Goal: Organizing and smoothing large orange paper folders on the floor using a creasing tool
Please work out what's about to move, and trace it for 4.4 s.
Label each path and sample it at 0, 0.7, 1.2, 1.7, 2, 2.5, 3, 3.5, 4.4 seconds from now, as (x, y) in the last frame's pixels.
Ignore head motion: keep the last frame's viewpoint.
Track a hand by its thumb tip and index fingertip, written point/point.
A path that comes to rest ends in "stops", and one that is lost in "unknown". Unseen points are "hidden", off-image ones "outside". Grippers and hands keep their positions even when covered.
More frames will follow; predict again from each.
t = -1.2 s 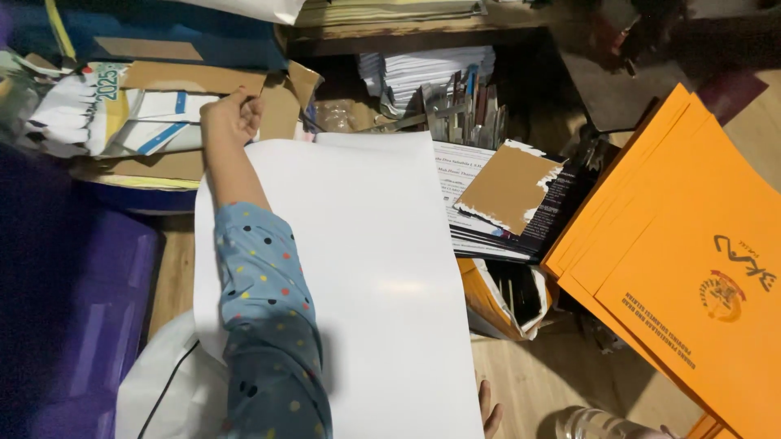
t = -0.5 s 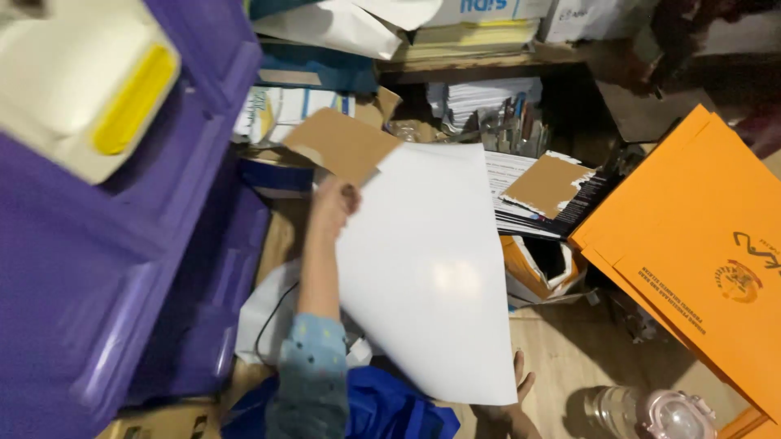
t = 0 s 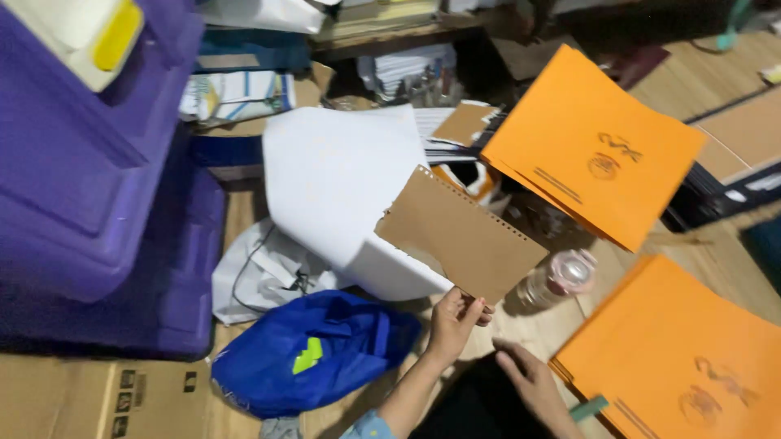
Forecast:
brown cardboard sheet with punched edge: (459, 238) (664, 412) outside (679, 410) (678, 401) (673, 400) (669, 403) (666, 402) (684, 406)
left hand: (481, 303)/(481, 301) outside (586, 353)/(591, 338) (585, 359)/(592, 352) (595, 361)/(600, 354) (593, 365)/(598, 358) (591, 364)/(598, 356) (594, 365)/(601, 357) (608, 359)/(610, 351)
right hand: (502, 360)/(499, 344) outside outside outside outside outside outside outside outside

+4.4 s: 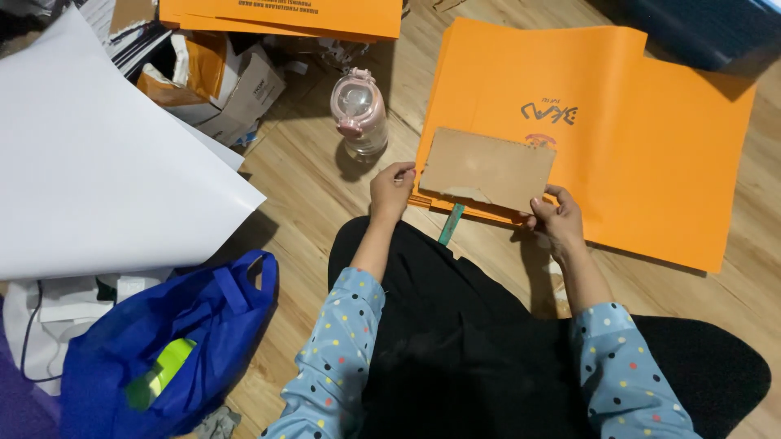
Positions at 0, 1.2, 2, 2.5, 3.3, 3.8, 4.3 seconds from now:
brown cardboard sheet with punched edge: (486, 169) (486, 180) (470, 192) (470, 192) (476, 202) (476, 201) (502, 238)
left hand: (411, 172)/(412, 164) (453, 208)/(452, 203) (483, 224)/(473, 210) (480, 223)/(473, 211) (482, 234)/(474, 218) (480, 234)/(468, 212) (465, 226)/(494, 207)
right hand: (536, 198)/(543, 189) (535, 230)/(538, 215) (518, 235)/(516, 234) (518, 235)/(515, 235) (521, 239)/(517, 242) (519, 241)/(517, 241) (556, 225)/(512, 236)

